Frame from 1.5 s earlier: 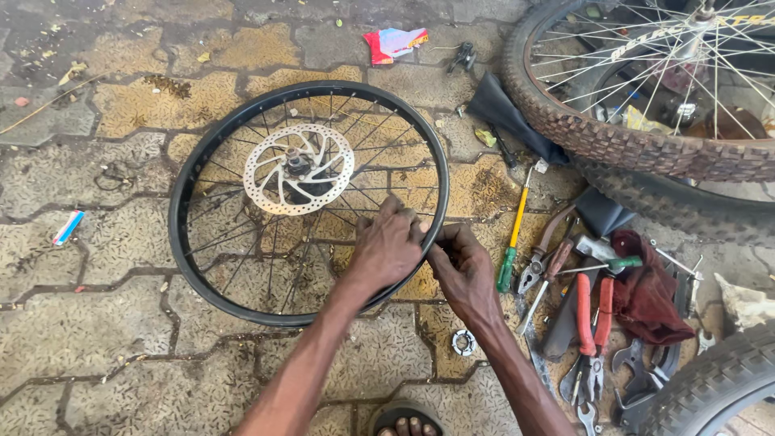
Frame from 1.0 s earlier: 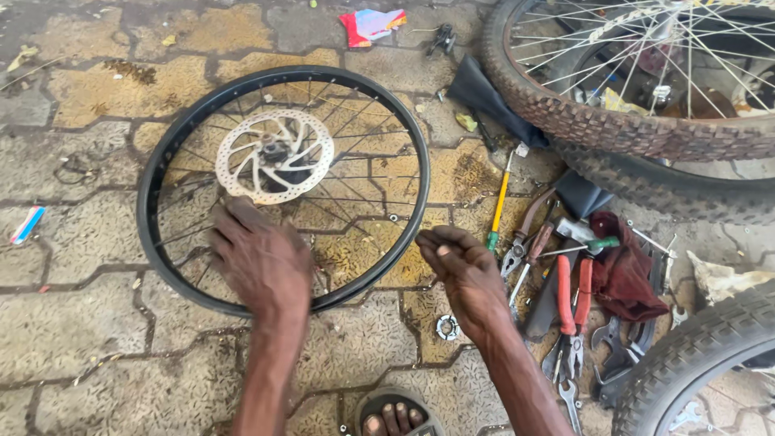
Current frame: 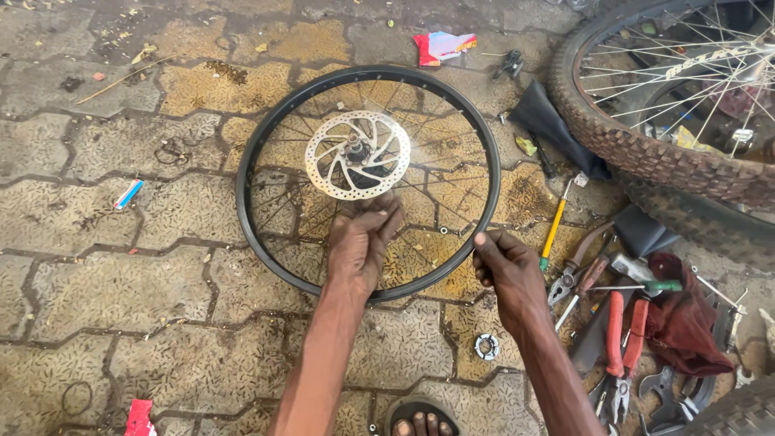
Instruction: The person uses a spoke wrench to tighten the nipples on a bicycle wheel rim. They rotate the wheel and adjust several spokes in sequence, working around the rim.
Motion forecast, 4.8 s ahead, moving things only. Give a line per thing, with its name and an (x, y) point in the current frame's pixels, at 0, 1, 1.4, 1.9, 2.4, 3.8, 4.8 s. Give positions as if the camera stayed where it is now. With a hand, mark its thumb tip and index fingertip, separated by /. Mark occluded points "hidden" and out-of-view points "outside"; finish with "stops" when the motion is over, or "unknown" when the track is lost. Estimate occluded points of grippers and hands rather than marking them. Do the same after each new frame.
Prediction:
black bicycle wheel with disc rotor: (368, 184) (359, 190) (353, 183) (356, 177) stops
left hand: (384, 213)/(382, 200) (411, 213)/(404, 235) (423, 214)/(393, 207) (446, 228)/(454, 221) (457, 219)/(459, 221) (452, 212)/(451, 203) (468, 201)/(468, 182)
right hand: (476, 240)/(472, 251) (481, 215)/(479, 227) (478, 210)/(474, 222) (479, 212)/(475, 222) (496, 218)/(488, 224) (476, 221)/(488, 210) (471, 219)/(471, 219)

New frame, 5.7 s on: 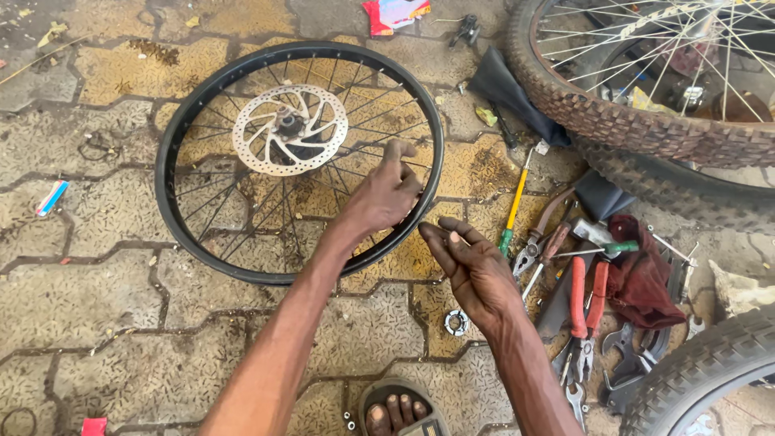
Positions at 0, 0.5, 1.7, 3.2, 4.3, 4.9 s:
left hand: (422, 181)/(419, 151) (420, 164)/(422, 150) (408, 189)/(408, 177) (416, 198)/(419, 186) (399, 210)/(411, 188) (376, 180)/(380, 169)
right hand: (454, 237)/(441, 220) (434, 235)/(428, 227) (423, 219)/(429, 215) (423, 215)/(423, 208) (491, 247)/(489, 235) (431, 217)/(430, 221)

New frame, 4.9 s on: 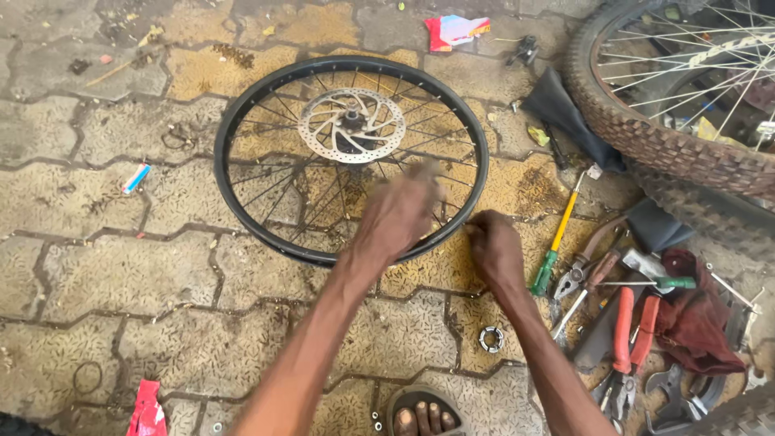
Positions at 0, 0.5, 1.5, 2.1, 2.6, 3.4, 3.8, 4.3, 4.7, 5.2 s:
left hand: (420, 187)/(424, 176) (361, 196)/(368, 198) (400, 184)/(400, 166) (398, 199)/(389, 193) (440, 223)/(445, 222) (458, 209)/(459, 214) (466, 204)/(463, 205) (449, 207)/(456, 206) (456, 205)/(459, 211) (465, 205)/(460, 206)
right hand: (470, 227)/(468, 231) (453, 238)/(452, 248) (461, 209)/(470, 220) (470, 194)/(477, 199) (470, 191)/(478, 200) (482, 218)/(486, 210) (478, 212)/(482, 206) (476, 207)/(480, 202) (479, 205)/(484, 201) (470, 205)/(468, 200)

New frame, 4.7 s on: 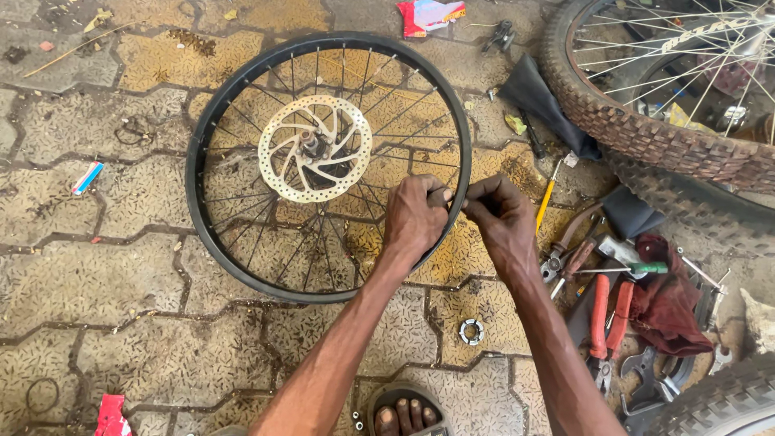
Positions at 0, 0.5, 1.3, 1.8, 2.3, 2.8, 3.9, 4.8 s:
left hand: (440, 203)/(443, 209) (449, 204)/(444, 205) (380, 217)/(370, 212) (387, 220)/(386, 219) (322, 241)/(328, 238) (340, 230)/(341, 228) (402, 206)/(386, 209) (420, 204)/(412, 205)
right hand: (463, 203)/(468, 200) (455, 204)/(452, 198) (455, 205)/(452, 196) (456, 211)/(456, 202) (462, 201)/(461, 199) (464, 196)/(463, 193) (466, 191)/(469, 181) (474, 237)/(471, 230)

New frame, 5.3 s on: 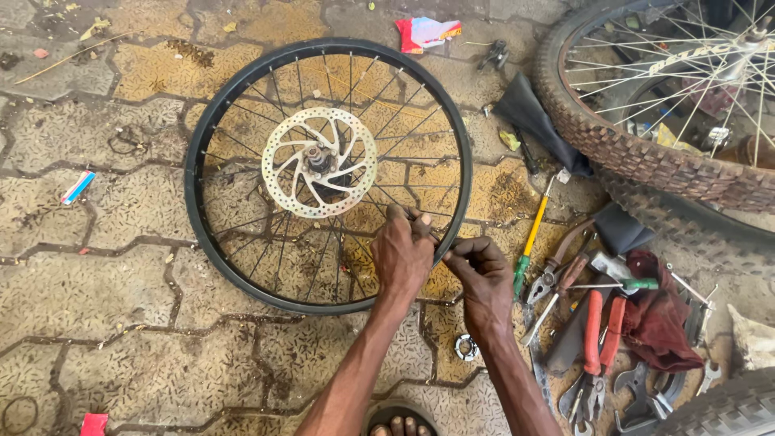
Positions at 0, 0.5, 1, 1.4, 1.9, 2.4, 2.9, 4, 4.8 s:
black bicycle wheel with disc rotor: (328, 176) (330, 174) (325, 168) (332, 171) (333, 168) (345, 171) (332, 169) (335, 173) (328, 171)
round silver spoke wrench: (466, 346) (466, 346) (466, 346) (466, 346) (466, 346) (466, 346) (466, 346) (468, 328) (465, 296)
left hand: (420, 219)/(409, 221) (421, 219)/(401, 211) (423, 229)/(433, 216) (437, 226)/(444, 209) (425, 229)/(443, 201) (433, 231)/(451, 203) (428, 226)/(442, 202) (417, 238)/(431, 218) (404, 249)/(418, 231)
right hand: (448, 256)/(454, 253) (446, 251)/(447, 244) (442, 241)/(443, 236) (443, 244)/(447, 231) (443, 244)/(448, 239) (444, 247)/(450, 239) (431, 249)/(447, 234) (470, 318)/(461, 308) (455, 320)/(464, 272)

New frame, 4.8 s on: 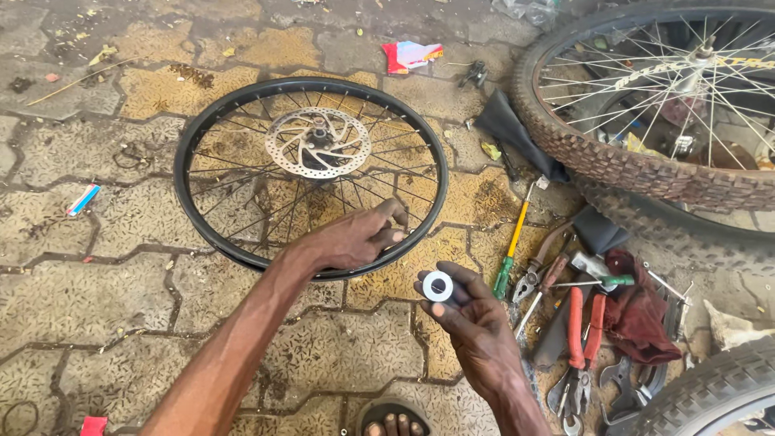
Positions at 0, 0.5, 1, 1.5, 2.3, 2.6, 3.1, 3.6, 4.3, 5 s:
black bicycle wheel with disc rotor: (311, 177) (310, 175) (313, 181) (277, 133) (339, 95) (236, 142) (272, 191) (263, 187) (275, 181) (277, 179)
round silver spoke wrench: (437, 286) (430, 285) (433, 310) (441, 323) (435, 322) (426, 319) (419, 335) (415, 339) stops
left hand: (384, 248)/(398, 231) (370, 260)/(390, 236) (258, 209)/(221, 183) (198, 147)/(138, 71) (276, 165)/(261, 89) (177, 203)/(52, 135) (199, 267)/(132, 274) (272, 271)/(204, 304) (182, 284)/(146, 274) (154, 229)/(113, 216)
right hand: (430, 310)/(440, 267) (426, 308)/(433, 267) (438, 298)/(437, 290) (444, 304)/(442, 301) (435, 306)/(432, 306) (427, 305)/(425, 303) (418, 311)/(414, 311) stops

